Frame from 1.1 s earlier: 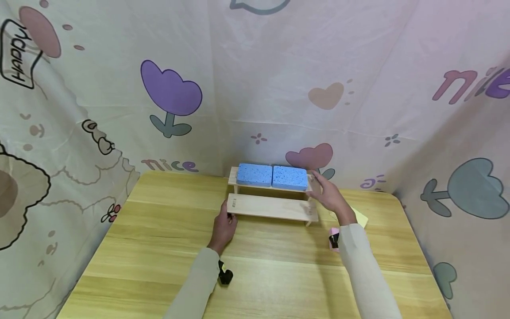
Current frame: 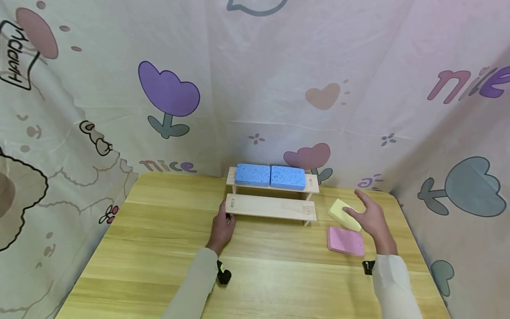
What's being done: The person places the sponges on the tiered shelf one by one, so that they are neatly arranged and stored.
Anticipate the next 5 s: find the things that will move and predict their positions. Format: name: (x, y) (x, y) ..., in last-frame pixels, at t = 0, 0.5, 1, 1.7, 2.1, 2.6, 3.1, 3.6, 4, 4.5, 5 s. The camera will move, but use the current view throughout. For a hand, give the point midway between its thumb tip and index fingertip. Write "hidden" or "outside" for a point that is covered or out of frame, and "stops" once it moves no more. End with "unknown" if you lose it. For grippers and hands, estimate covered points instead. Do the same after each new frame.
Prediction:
right hand: (348, 199) (357, 225) (358, 240) (355, 249) (352, 248) (352, 246) (352, 246) (350, 247) (349, 247) (345, 246) (341, 241)

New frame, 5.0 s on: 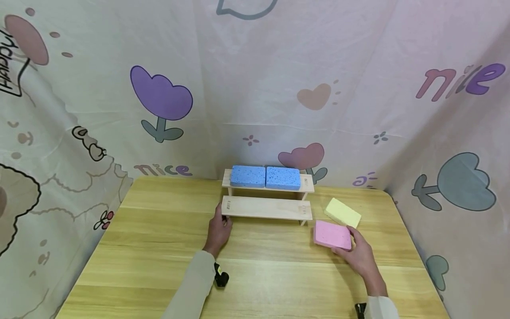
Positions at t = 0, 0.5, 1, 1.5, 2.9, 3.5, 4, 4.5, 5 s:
pink sponge: (332, 236) (332, 232) (323, 226) (304, 217) (260, 206) (249, 203) stops
right hand: (337, 239) (337, 237) (328, 230) (309, 221) (264, 209) (253, 206) (250, 205) stops

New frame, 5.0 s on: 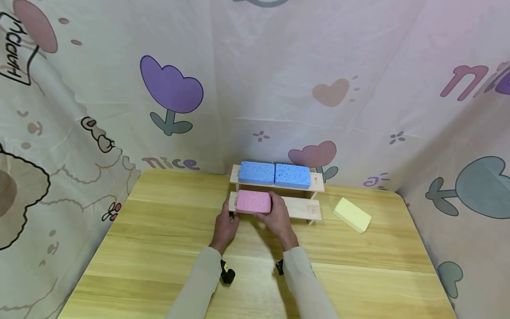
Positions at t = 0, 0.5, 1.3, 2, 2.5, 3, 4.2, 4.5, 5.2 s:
right hand: (256, 205) (256, 203) (257, 203) (264, 205) (274, 208) (285, 213) (327, 224) (343, 226) (364, 228)

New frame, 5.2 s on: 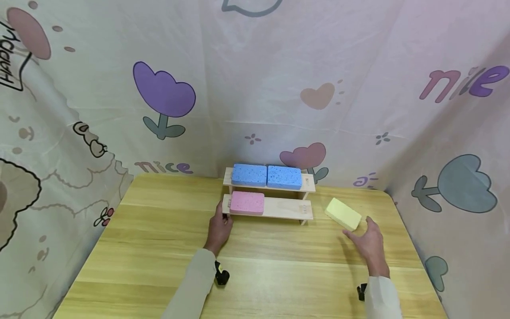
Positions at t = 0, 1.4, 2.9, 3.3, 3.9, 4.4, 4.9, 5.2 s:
yellow sponge: (343, 214) (342, 213) (343, 217) (342, 221) (335, 221) (325, 219) (307, 215) (298, 209)
right hand: (354, 226) (349, 221) (347, 225) (346, 228) (341, 227) (329, 225) (312, 219) (303, 213)

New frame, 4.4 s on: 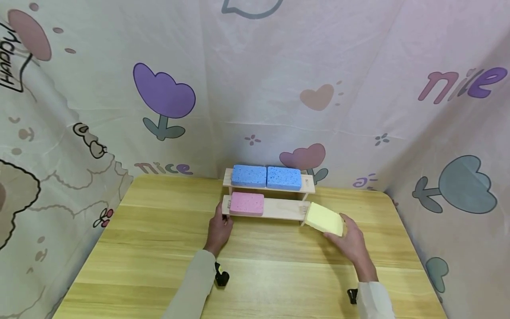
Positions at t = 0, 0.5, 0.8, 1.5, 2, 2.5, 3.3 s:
yellow sponge: (324, 220) (307, 216) (298, 209) (286, 206) (282, 206) stops
right hand: (329, 226) (312, 220) (302, 214) (290, 208) (285, 208) stops

